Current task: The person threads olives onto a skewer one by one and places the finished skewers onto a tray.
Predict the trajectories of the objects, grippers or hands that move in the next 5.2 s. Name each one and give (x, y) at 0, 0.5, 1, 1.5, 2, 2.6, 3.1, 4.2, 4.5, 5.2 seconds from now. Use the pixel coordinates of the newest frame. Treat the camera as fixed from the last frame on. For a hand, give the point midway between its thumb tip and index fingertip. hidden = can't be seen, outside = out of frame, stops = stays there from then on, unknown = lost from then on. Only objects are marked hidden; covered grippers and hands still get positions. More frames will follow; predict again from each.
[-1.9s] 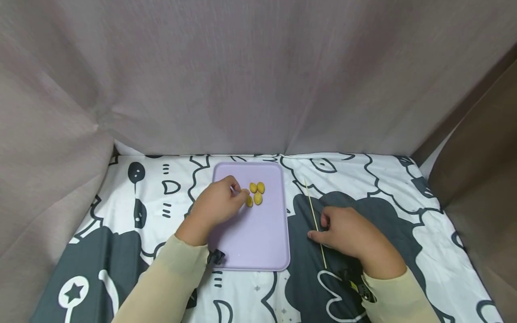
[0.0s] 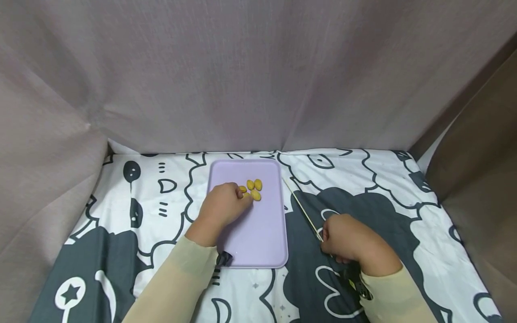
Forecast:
thin wooden skewer: (305, 215) (303, 204) (285, 183) (278, 181) (272, 191) (269, 196) (266, 196) stops
yellow-green olive: hidden (245, 195) (241, 189) (226, 182) (221, 180) (218, 178) (214, 177) (221, 177) (223, 178) (228, 180)
left hand: (251, 200) (253, 199) (252, 190) (236, 181) (230, 177) (228, 173) (224, 175) (229, 178) (231, 180) (236, 183)
right hand: (335, 246) (333, 230) (320, 210) (313, 204) (313, 207) (312, 210) (311, 209) (307, 212) stops

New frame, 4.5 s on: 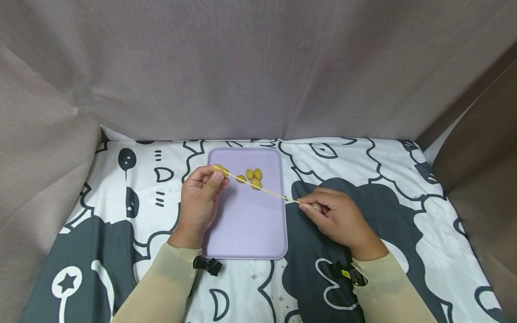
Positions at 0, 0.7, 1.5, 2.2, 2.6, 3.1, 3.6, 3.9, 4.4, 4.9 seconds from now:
thin wooden skewer: (265, 190) (265, 191) (264, 191) (262, 190) (260, 189) (259, 189) (254, 186) (253, 186) (251, 187) (249, 188)
yellow-green olive: (221, 170) (226, 172) (234, 176) (238, 178) (239, 179) (239, 179) (243, 181) (247, 183) (252, 186) (257, 190)
left hand: (230, 172) (235, 175) (242, 180) (247, 183) (248, 184) (248, 183) (254, 184) (259, 186) (263, 189) (267, 192)
right hand: (309, 205) (307, 206) (307, 205) (304, 206) (301, 203) (296, 201) stops

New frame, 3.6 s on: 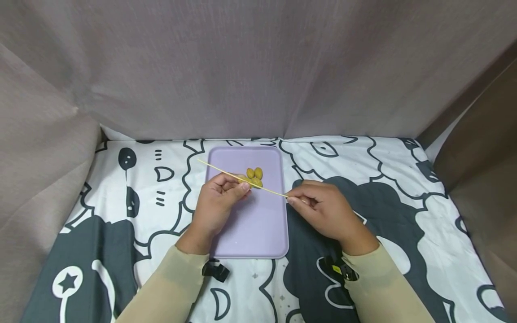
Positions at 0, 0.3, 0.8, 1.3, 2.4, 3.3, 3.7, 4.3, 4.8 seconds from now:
thin wooden skewer: (254, 185) (254, 185) (252, 186) (250, 188) (246, 190) (246, 187) (246, 184) (254, 170) (255, 169)
yellow-green olive: (244, 180) (247, 182) (253, 185) (258, 189) (267, 195) (269, 196) (269, 195) (275, 186) (275, 185)
left hand: (255, 183) (260, 185) (263, 188) (268, 191) (276, 197) (278, 197) (277, 196) (258, 178) (266, 182)

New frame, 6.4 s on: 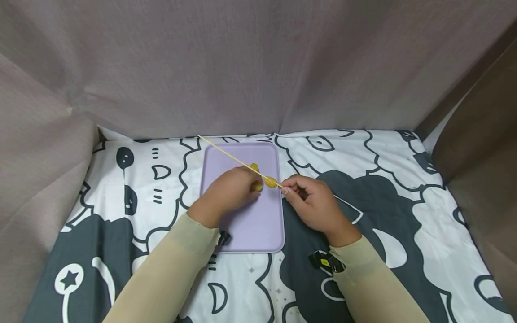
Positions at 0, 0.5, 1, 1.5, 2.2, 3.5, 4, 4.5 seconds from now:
thin wooden skewer: (249, 167) (249, 166) (250, 165) (250, 167) (249, 170) (248, 180) stops
yellow-green olive: (270, 181) (272, 182) (272, 181) (272, 182) (272, 184) (277, 191) stops
yellow-green olive: (257, 187) (262, 181) (253, 174) (241, 170) (221, 166) (186, 157) stops
left hand: (267, 190) (272, 183) (263, 176) (245, 168) (227, 161) (194, 153) stops

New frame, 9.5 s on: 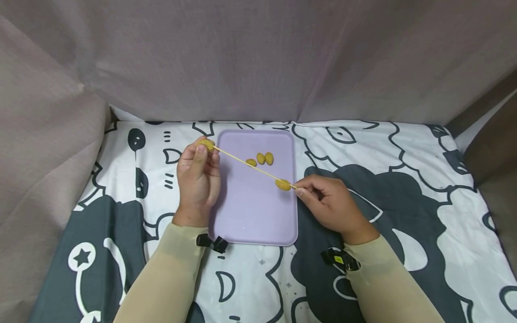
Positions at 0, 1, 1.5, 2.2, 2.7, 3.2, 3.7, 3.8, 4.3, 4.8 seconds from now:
yellow-green olive: (283, 185) (282, 184) (280, 184) (280, 187) (293, 180) (286, 184) (285, 184) stops
yellow-green olive: (206, 145) (206, 145) (205, 146) (205, 145) (186, 142) (197, 143) (198, 143) (198, 143) (199, 144) (205, 145)
left hand: (215, 142) (214, 143) (212, 142) (212, 140) (194, 137) (202, 139) (204, 140) (204, 140) (206, 139) (215, 144)

